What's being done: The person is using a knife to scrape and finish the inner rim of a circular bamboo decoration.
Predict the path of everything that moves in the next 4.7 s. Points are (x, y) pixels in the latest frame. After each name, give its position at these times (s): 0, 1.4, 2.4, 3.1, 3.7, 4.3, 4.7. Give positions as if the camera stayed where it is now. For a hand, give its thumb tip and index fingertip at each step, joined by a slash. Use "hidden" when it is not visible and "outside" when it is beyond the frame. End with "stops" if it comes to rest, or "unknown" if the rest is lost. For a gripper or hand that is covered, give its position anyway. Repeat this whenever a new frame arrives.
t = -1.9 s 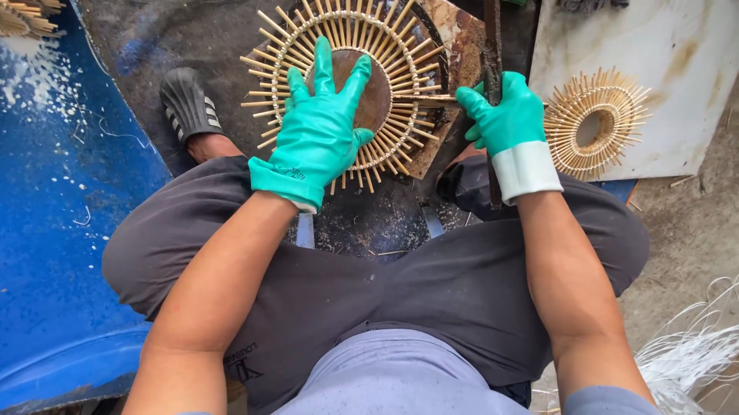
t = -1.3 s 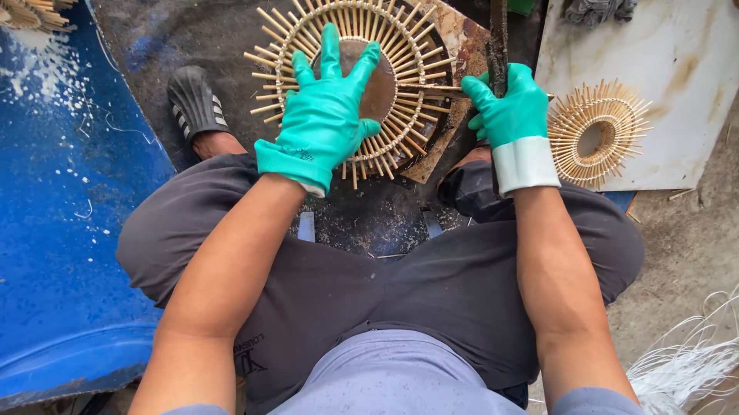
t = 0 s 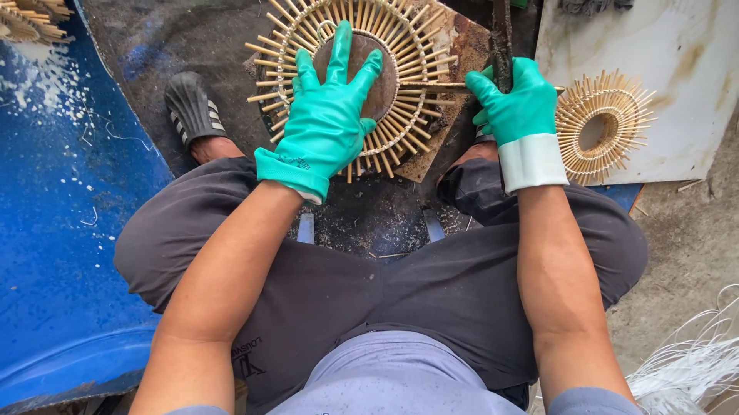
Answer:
large bamboo sunburst decoration: (352, 78) (356, 86) (366, 97) (356, 101) (479, 171) (454, 213) (324, 182)
long dark metal knife: (502, 63) (524, 58) (553, 65) (473, 67) hidden hidden (522, 127)
flat bamboo measuring stick: (464, 85) (481, 84) (507, 41) hidden hidden hidden (413, 123)
left hand: (367, 125)/(376, 54) (375, 138)/(371, 64) (321, 96)/(289, 35) (267, 82)/(285, 93) (463, 189)/(475, 150) (430, 223)/(421, 166) (317, 176)/(288, 127)
right hand: (471, 77)/(489, 75) (489, 73)/(504, 73) (534, 46)/(535, 55) (444, 81)/(448, 85) (461, 129)/(426, 113) (418, 113)/(394, 104) (517, 142)/(487, 128)

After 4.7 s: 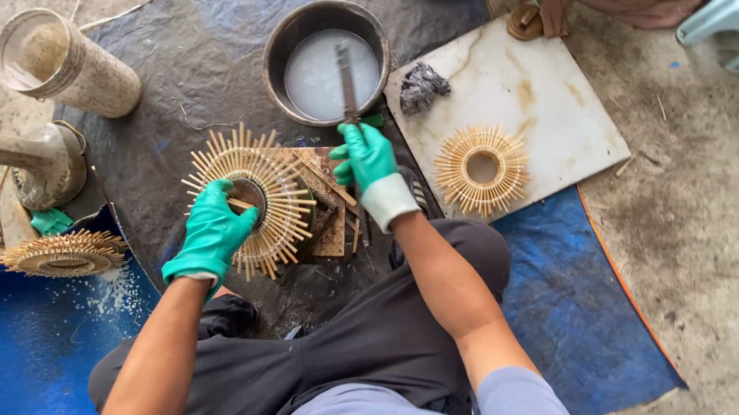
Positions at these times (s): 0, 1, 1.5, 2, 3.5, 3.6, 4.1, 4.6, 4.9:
large bamboo sunburst decoration: (248, 202) (269, 178) (274, 176) (271, 175) (270, 181) (272, 185) (273, 182) (280, 175) (278, 174)
long dark metal knife: (351, 121) (360, 206) (364, 206) (358, 211) (352, 205) (356, 211) (354, 206) (364, 219) (366, 215)
left hand: (253, 206)/(228, 182) (283, 190)/(276, 157) (289, 184)/(287, 159) (284, 183)/(282, 154) (285, 193)/(285, 166) (283, 191)/(286, 165) (287, 198)/(285, 163) (292, 189)/(272, 163) (299, 184)/(274, 163)
right hand: (346, 128)/(338, 133) (348, 184)/(349, 178) (353, 190)/(354, 183) (347, 193)/(349, 184) (344, 193)/(345, 185) (346, 194)/(347, 187) (346, 189)/(347, 182) (352, 198)/(353, 193) (355, 192)/(353, 187)

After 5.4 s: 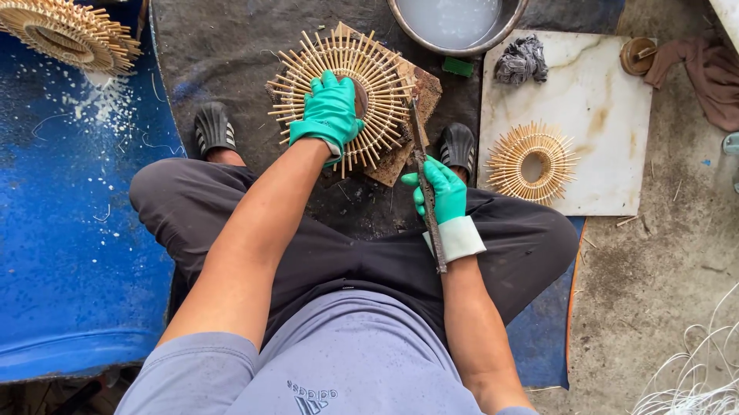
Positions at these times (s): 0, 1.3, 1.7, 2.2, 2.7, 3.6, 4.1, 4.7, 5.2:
left hand: (360, 126)/(344, 80) (350, 127)/(352, 93) (361, 133)/(353, 96) (358, 130)/(353, 90) (358, 133)/(354, 93) (359, 124)/(355, 91) stops

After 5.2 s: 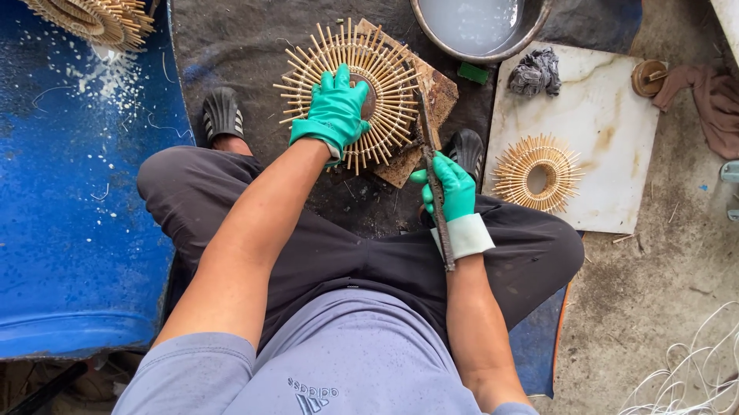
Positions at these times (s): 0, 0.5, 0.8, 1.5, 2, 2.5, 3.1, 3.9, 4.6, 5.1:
long dark metal knife: (433, 182) (440, 182) (435, 180) (436, 181) (433, 180) (417, 188) (427, 187) (429, 187) (425, 193) (431, 189)
right hand: (441, 159)/(430, 151) (446, 158)/(436, 150) (443, 160)/(435, 150) (443, 157)/(432, 149) (438, 158)/(428, 149) (428, 169)/(419, 158) (435, 168)/(424, 160) (440, 168)/(431, 160) (434, 170)/(424, 162) (441, 168)/(431, 160)

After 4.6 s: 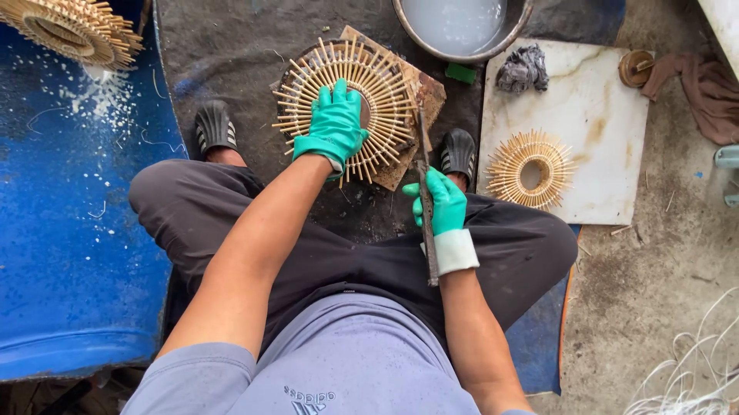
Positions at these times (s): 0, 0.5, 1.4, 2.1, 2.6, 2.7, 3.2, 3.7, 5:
left hand: (366, 133)/(351, 91) (363, 141)/(353, 95) (363, 136)/(355, 99) (359, 141)/(355, 104) (360, 142)/(356, 107) (358, 136)/(353, 102) (357, 141)/(355, 107) (358, 137)/(353, 102) (360, 140)/(359, 91)

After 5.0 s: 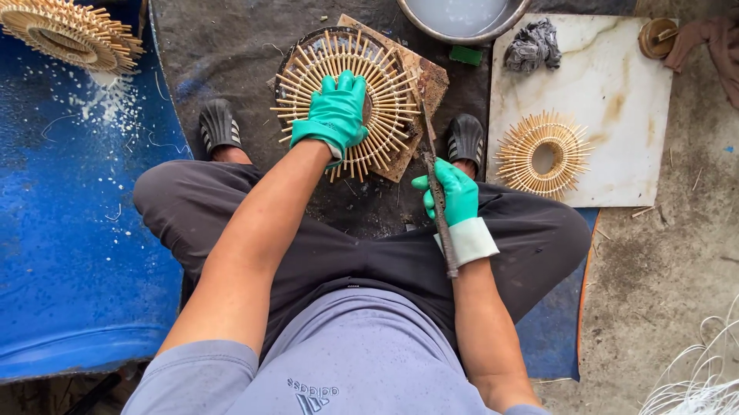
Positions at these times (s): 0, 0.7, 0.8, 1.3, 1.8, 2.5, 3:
long dark metal knife: (435, 191) (439, 181) (438, 184) (438, 181) (433, 176) (438, 176) (428, 175)
right hand: (443, 165)/(428, 161) (444, 155)/(430, 153) (444, 160)/(429, 155) (443, 156)/(429, 153) (436, 151)/(422, 147) (443, 153)/(428, 151) (434, 149)/(419, 147)

